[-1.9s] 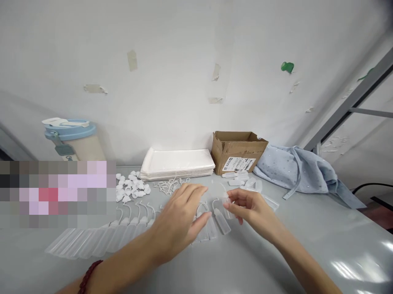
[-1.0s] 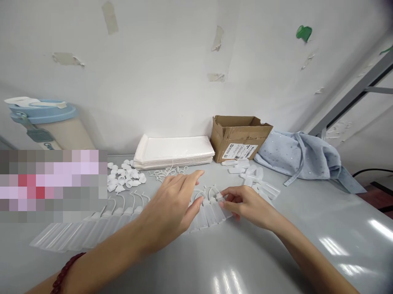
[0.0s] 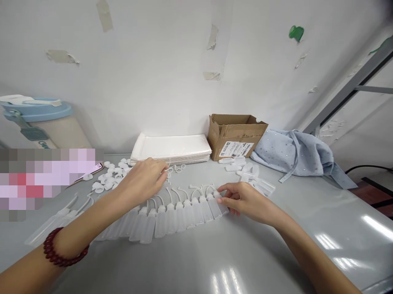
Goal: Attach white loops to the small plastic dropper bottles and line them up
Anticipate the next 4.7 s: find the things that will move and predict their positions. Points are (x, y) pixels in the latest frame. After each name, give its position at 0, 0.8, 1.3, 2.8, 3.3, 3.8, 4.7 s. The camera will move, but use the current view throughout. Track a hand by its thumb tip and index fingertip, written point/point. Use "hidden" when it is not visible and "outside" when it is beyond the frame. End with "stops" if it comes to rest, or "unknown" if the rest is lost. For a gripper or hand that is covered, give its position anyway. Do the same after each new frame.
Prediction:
small translucent dropper bottle: hidden hidden hidden (238, 180) (219, 191) (214, 198) (218, 197)
white plastic loop: hidden hidden (160, 161) (182, 160) (196, 166) (205, 185) (196, 188)
left hand: (168, 172)/(167, 179) (161, 176)/(173, 176) (156, 155)/(163, 153) (176, 168)/(179, 171) (196, 186)/(201, 188) (201, 195)/(209, 199) (205, 188)/(208, 189)
right hand: (219, 199)/(216, 196) (235, 177)/(234, 178) (242, 175)/(242, 176) (228, 179)/(229, 169) (215, 194)/(212, 181) (215, 196)/(216, 193) (212, 200)/(212, 189)

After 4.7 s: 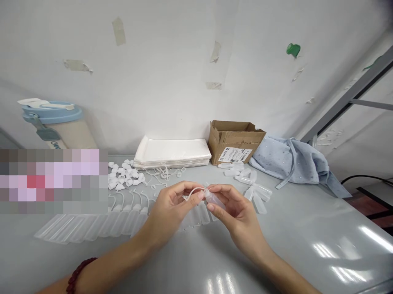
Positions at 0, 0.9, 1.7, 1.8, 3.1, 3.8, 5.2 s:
small translucent dropper bottle: (215, 200) (224, 192) (230, 204) (229, 204) (230, 208) (234, 207) (224, 206)
white plastic loop: (195, 191) (212, 185) hidden hidden (220, 189) (225, 190) (215, 189)
left hand: (203, 191)/(206, 193) (224, 187)/(224, 194) (222, 216)/(226, 214) (221, 216)/(224, 215) (193, 167)/(192, 169) (193, 168)/(191, 168) (178, 170)/(178, 175)
right hand: (209, 203)/(210, 193) (223, 194)/(222, 189) (225, 199)/(228, 198) (224, 200)/(227, 200) (229, 202)/(228, 197) (241, 223)/(226, 196) (244, 189)/(245, 182)

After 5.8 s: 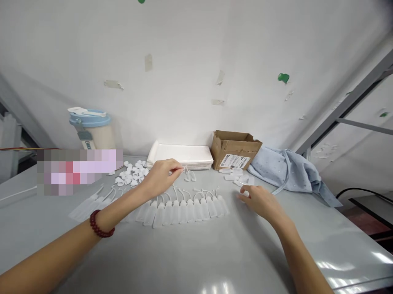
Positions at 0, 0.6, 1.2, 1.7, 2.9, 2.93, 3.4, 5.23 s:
small translucent dropper bottle: hidden (239, 186) (177, 228) (181, 223) (182, 224) (182, 224) (180, 225) (145, 253)
white plastic loop: (183, 170) (163, 186) (172, 206) (174, 201) (188, 210) (188, 210) (186, 203) hidden
left hand: (179, 170)/(183, 176) (160, 192)/(166, 194) (168, 206)/(172, 206) (169, 211)/(179, 207) (167, 221)/(183, 216) (167, 221)/(182, 217) (176, 238)/(186, 217) (149, 268)/(141, 250)
right hand: (241, 194)/(242, 195) (232, 185)/(232, 181) (172, 237)/(171, 219) (179, 229)/(175, 208) (179, 225)/(179, 212) (179, 224)/(179, 212) (179, 222)/(183, 215) (209, 184)/(209, 183)

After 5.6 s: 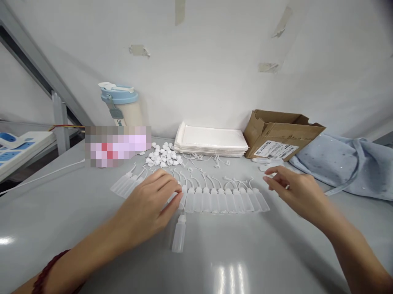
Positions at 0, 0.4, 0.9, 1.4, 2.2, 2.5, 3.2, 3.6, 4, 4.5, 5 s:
small translucent dropper bottle: hidden hidden hidden (302, 196) (210, 197) (210, 199) (217, 187) (215, 192) (215, 191) (220, 183) (215, 193)
white plastic loop: hidden hidden hidden (194, 162) (203, 181) (202, 179) (204, 173) (211, 165) (215, 166) (223, 159) (218, 165)
left hand: (179, 193)/(182, 197) (185, 175)/(189, 175) (192, 169)/(192, 171) (193, 168)/(193, 170) (198, 187)/(203, 190) (196, 183)/(203, 183) (203, 187)/(210, 178) (206, 190)/(210, 187) (209, 198)/(219, 186) (205, 196)/(216, 190) (221, 213)/(219, 179)
right hand: (266, 178)/(265, 179) (281, 181)/(280, 183) (295, 190)/(299, 191) (311, 209)/(309, 207) (205, 204)/(202, 195) (204, 206)/(202, 194) (213, 193)/(212, 182) (208, 198)/(209, 186) (211, 196)/(210, 180) (218, 191)/(219, 174) (218, 192)/(209, 185)

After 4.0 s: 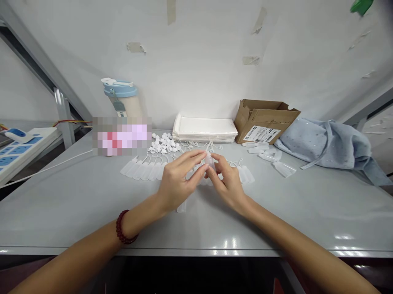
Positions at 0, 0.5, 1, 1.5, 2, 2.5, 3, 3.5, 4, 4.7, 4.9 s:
small translucent dropper bottle: (209, 163) (213, 157) (209, 163) (206, 169) (204, 172) (190, 202) (189, 205) (189, 203) stops
white plastic loop: (209, 147) (216, 141) (211, 145) (206, 146) (204, 152) (189, 186) (191, 186) (192, 184) stops
left hand: (204, 166)/(211, 156) (201, 164)/(209, 159) (214, 176)/(211, 151) (208, 173)/(214, 158) (205, 182)/(213, 166) (189, 212)/(196, 198) (187, 216)/(191, 205) (187, 214)/(194, 203) (190, 152)/(194, 154) (190, 145)/(194, 149) (187, 139)/(191, 142)
right hand: (206, 166)/(205, 157) (211, 161)/(212, 151) (211, 160)/(204, 156) (209, 161)/(204, 154) (206, 166)/(197, 162) (226, 147)/(223, 153) (229, 145)/(225, 152) (237, 141)/(233, 147) (276, 140)/(273, 142) (269, 154)/(263, 151) (262, 154)/(254, 149)

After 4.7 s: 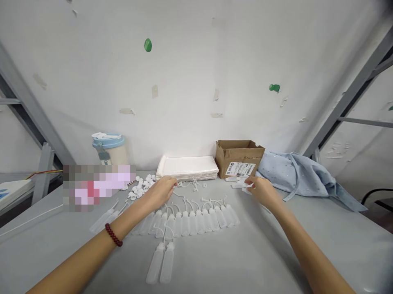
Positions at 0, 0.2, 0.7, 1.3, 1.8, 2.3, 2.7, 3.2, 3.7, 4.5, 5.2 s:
small translucent dropper bottle: (241, 185) (238, 185) (235, 187) (198, 208) (199, 212) (200, 220) (197, 216) (196, 228) (179, 265) (177, 262) (178, 260)
white plastic loop: (178, 184) (176, 184) (172, 187) (190, 194) (191, 202) (191, 204) (195, 195) (195, 200) (183, 231) (181, 230) (180, 229)
left hand: (172, 187)/(177, 190) (168, 183)/(173, 184) (169, 194)/(169, 190) (185, 202)/(186, 203) (190, 206)/(190, 210) (191, 217)/(196, 218) (188, 220)/(196, 210) (195, 236)/(199, 220) (176, 280)/(185, 252) (173, 275)/(181, 256) (165, 192)/(169, 195)
right hand: (250, 188)/(244, 185) (245, 189)/(237, 184) (240, 189)/(229, 183) (201, 215)/(207, 220) (199, 220)/(205, 225) (197, 227)/(196, 207) (196, 217)/(196, 210) (193, 223)/(193, 218) (197, 220)/(201, 233) (197, 222)/(200, 235) (216, 191)/(217, 198)

